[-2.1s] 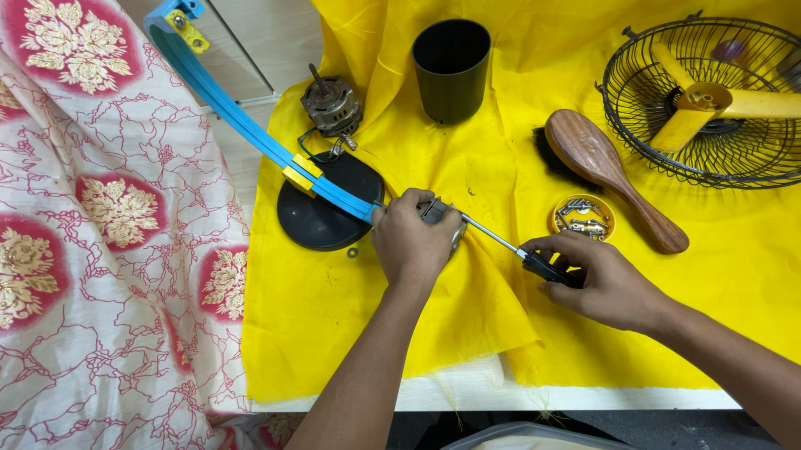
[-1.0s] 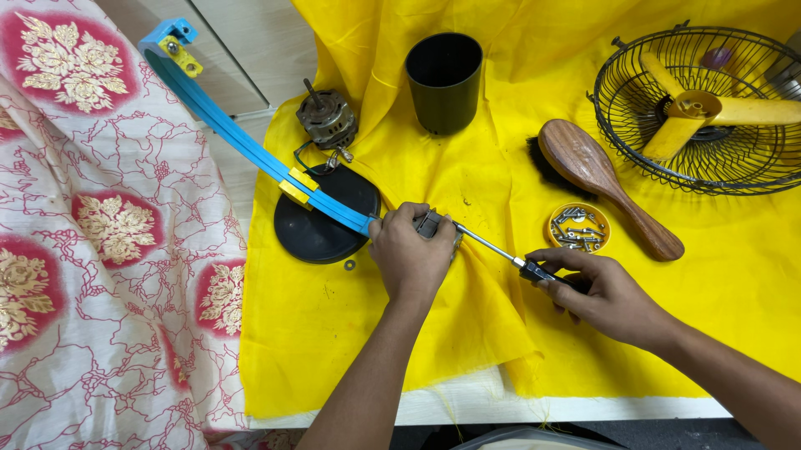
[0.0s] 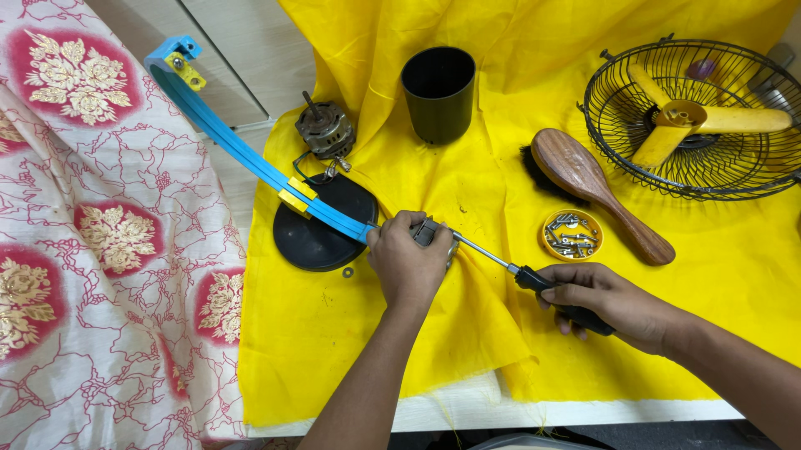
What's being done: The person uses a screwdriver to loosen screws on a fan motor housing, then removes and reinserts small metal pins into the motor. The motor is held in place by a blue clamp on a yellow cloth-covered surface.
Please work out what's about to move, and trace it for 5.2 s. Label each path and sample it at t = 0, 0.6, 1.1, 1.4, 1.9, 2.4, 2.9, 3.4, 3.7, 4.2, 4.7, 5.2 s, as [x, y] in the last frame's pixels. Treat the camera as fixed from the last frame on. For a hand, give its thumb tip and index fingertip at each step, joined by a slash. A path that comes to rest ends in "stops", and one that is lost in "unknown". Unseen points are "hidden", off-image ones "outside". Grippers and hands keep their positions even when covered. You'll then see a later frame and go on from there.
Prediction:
left hand: [444, 231]/[423, 223] [444, 228]/[426, 224] [444, 229]/[423, 224] [443, 231]/[422, 224] [434, 221]/[429, 230] [423, 226]/[419, 220] [423, 222]/[408, 218] [416, 225]/[410, 227] [426, 225]/[423, 236] [417, 222]/[414, 220] [410, 220]/[404, 224] [418, 218]/[409, 224]
right hand: [547, 294]/[532, 295] [544, 305]/[538, 303] [543, 296]/[531, 288] [544, 293]/[539, 265] [552, 291]/[542, 296] [539, 303]/[525, 278] [549, 300]/[544, 285] [545, 312]/[548, 273] [544, 302]/[541, 289] [550, 292]/[544, 302] [542, 310]/[542, 289] [530, 310]/[534, 297]

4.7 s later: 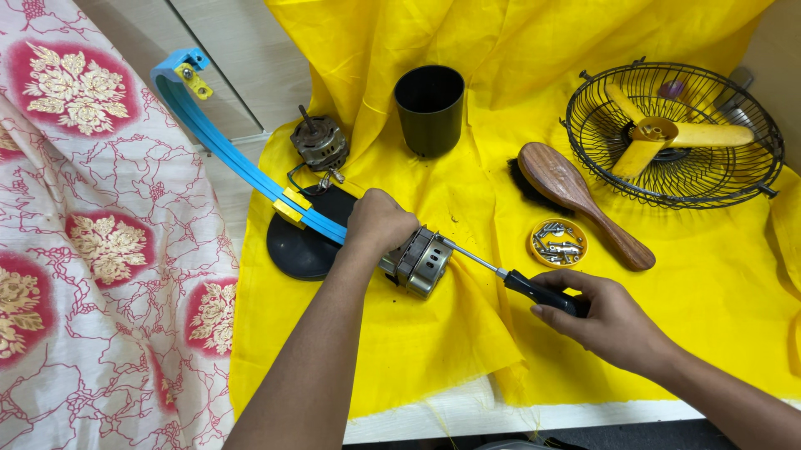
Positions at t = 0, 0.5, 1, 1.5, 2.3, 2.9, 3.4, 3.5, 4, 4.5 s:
right hand: [535, 313]/[535, 293] [523, 313]/[527, 301] [531, 306]/[531, 291] [541, 292]/[533, 307] [548, 286]/[531, 298] [547, 282]/[539, 306] [528, 309]/[537, 273] [530, 311]/[541, 278] [531, 311]/[534, 275] [548, 307]/[537, 265]

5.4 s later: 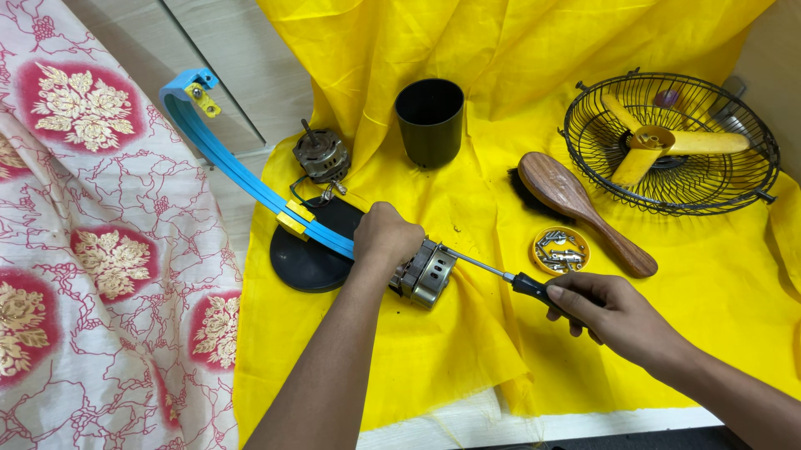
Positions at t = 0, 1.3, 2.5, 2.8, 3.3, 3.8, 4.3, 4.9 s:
left hand: [412, 238]/[400, 232] [415, 237]/[404, 228] [450, 264]/[412, 241] [442, 255]/[413, 243] [435, 248]/[415, 241] stops
right hand: [547, 289]/[548, 304] [547, 322]/[549, 286] [547, 290]/[548, 315] [532, 308]/[542, 306] [541, 317]/[549, 308] [545, 319]/[549, 303] [548, 309]/[553, 303] [543, 300]/[549, 303]

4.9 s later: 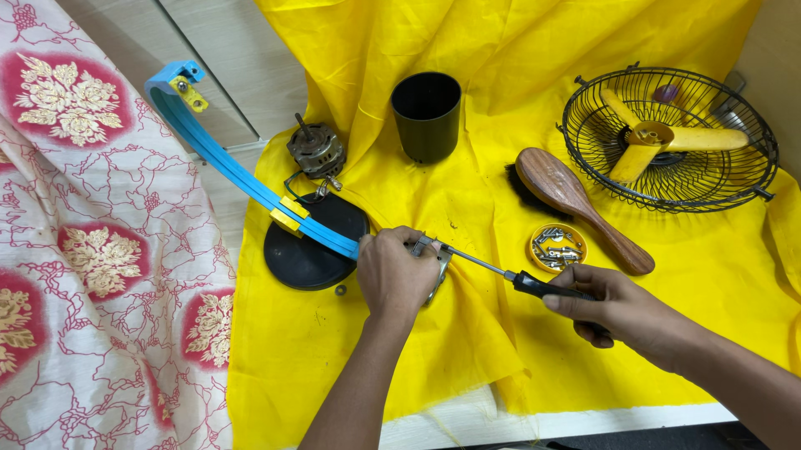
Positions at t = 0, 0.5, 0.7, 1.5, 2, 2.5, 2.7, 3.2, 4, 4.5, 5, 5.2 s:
left hand: [436, 246]/[419, 244] [435, 245]/[418, 242] [436, 246]/[419, 243] [435, 246]/[418, 244] [434, 246]/[417, 244] [435, 249]/[419, 246] [435, 249]/[419, 248] [450, 270]/[410, 234] [445, 266]/[415, 241] stops
right hand: [544, 298]/[549, 301] [547, 290]/[547, 302] [551, 275]/[540, 291] [543, 285]/[539, 298] [546, 292]/[537, 300] [552, 289]/[541, 297] [542, 281]/[536, 303] [534, 306]/[526, 290] [550, 283]/[538, 294] [551, 273]/[551, 303] [546, 275]/[540, 299] [534, 308]/[536, 294]

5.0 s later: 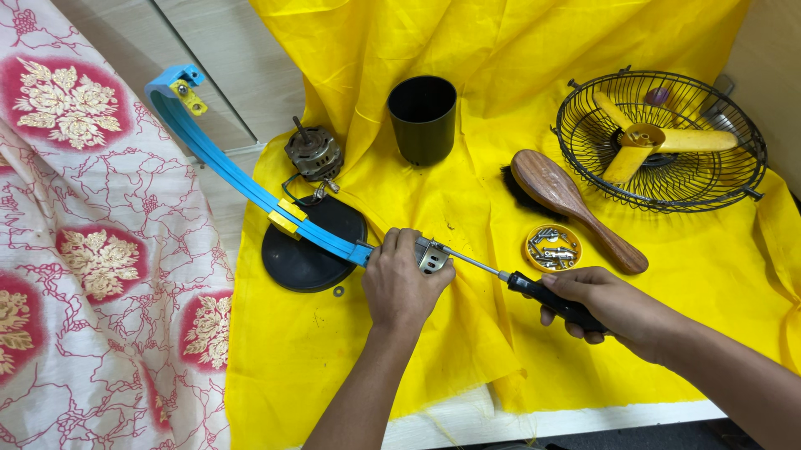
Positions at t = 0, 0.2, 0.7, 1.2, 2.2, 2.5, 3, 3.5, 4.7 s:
right hand: [544, 275]/[538, 300] [532, 309]/[534, 294] [538, 299]/[533, 287] [540, 287]/[536, 290] [542, 282]/[541, 293] [547, 276]/[539, 288] [549, 276]/[538, 284] [546, 265]/[541, 293] [534, 306]/[530, 288]

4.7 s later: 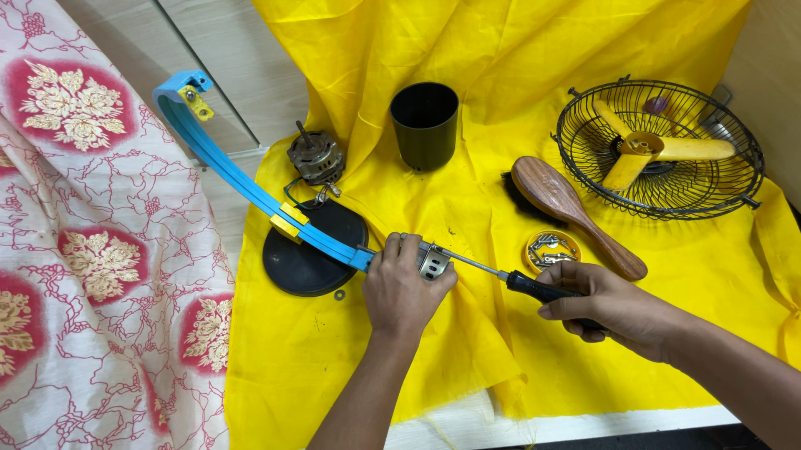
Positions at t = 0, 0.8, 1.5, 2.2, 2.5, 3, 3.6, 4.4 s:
right hand: [535, 310]/[530, 292] [541, 273]/[533, 296] [532, 291]/[534, 285] [548, 291]/[540, 286] [547, 274]/[544, 290] [552, 271]/[546, 295] [539, 292]/[538, 279] [551, 268]/[551, 296]

